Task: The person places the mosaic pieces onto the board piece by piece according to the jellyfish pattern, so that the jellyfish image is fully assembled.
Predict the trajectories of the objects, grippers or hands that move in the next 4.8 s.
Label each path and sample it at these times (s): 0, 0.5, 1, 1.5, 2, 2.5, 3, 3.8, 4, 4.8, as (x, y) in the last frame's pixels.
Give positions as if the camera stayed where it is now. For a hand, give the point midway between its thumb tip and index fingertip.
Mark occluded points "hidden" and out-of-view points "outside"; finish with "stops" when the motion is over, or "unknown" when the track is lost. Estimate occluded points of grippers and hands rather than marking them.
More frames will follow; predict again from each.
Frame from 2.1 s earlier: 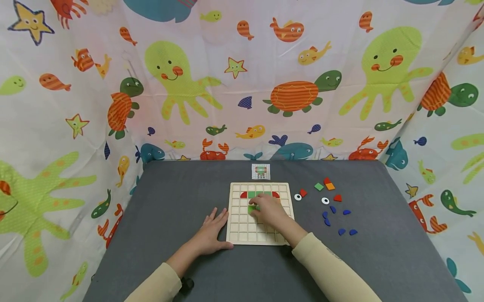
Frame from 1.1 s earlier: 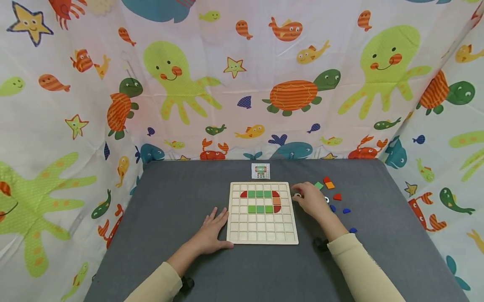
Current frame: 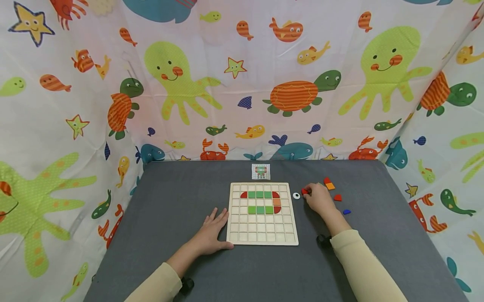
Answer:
red quarter-circle tile: (305, 191) (292, 188) (272, 194) (256, 202) (245, 207) stops
right hand: (305, 192) (292, 190) (273, 195) (257, 204) (246, 208) (246, 210) (245, 208) (253, 199) (265, 192) (317, 180)

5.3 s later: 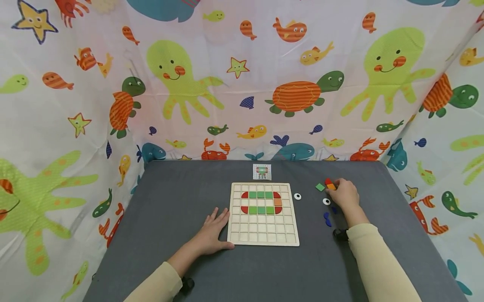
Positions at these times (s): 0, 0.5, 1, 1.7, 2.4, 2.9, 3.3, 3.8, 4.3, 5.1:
orange square tile: (331, 186) (332, 187) (319, 183) (289, 190) (266, 194) (252, 197) (246, 200) stops
right hand: (331, 186) (332, 186) (319, 183) (289, 191) (266, 195) (253, 198) (246, 199) (246, 201) (245, 200) (280, 190)

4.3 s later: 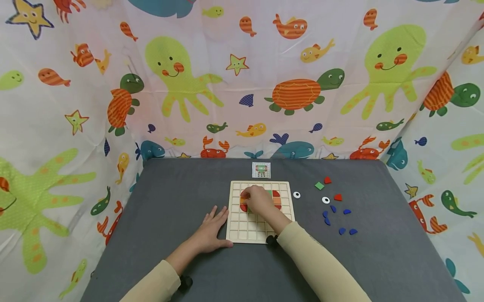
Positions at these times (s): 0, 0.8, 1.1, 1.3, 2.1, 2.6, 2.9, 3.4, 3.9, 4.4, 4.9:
round white eye tile: (326, 200) (326, 200) (326, 200) (326, 200) (326, 200) (321, 197) (312, 191) (295, 190) (285, 192) (272, 196) (269, 200)
right hand: (244, 198) (279, 189) (300, 190) (309, 191) (324, 200) (321, 197) (312, 190) (295, 190) (282, 192) (272, 196) (268, 200)

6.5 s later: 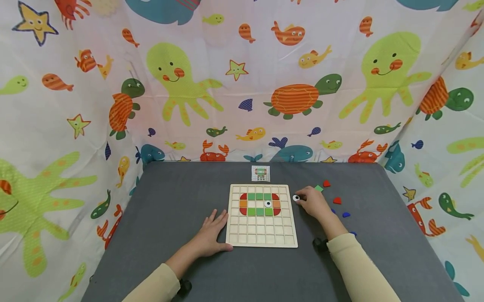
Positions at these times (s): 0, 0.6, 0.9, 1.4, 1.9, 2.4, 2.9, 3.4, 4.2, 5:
round white eye tile: (296, 198) (297, 199) (295, 197) (283, 195) (268, 198) (255, 201) (252, 204) stops
right hand: (297, 197) (295, 198) (294, 196) (280, 196) (266, 199) (254, 202) (251, 204) (250, 203) (277, 191) (313, 187)

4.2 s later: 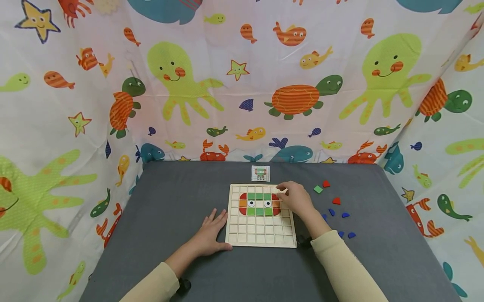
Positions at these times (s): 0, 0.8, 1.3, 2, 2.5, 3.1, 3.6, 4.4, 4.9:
green square tile: (318, 189) (317, 189) (317, 189) (314, 190) (294, 193) (280, 201) (267, 213) (260, 219) (260, 220)
right hand: (277, 191) (313, 187) (317, 189) (314, 189) (295, 193) (281, 201) (267, 214) (260, 220) (265, 214)

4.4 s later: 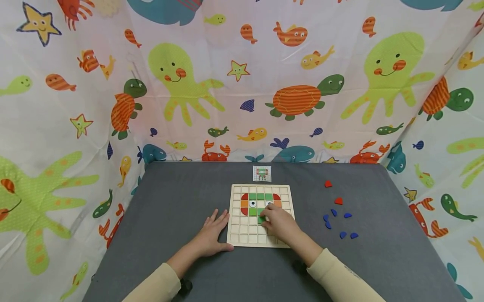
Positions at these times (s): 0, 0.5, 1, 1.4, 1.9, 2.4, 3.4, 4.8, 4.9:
red quarter-circle tile: (338, 201) (338, 201) (338, 201) (338, 201) (338, 201) (339, 201) (307, 201) (270, 219) (270, 219)
right hand: (262, 221) (266, 214) (297, 197) (322, 196) (340, 201) (337, 201) (304, 204) (268, 221) (268, 221)

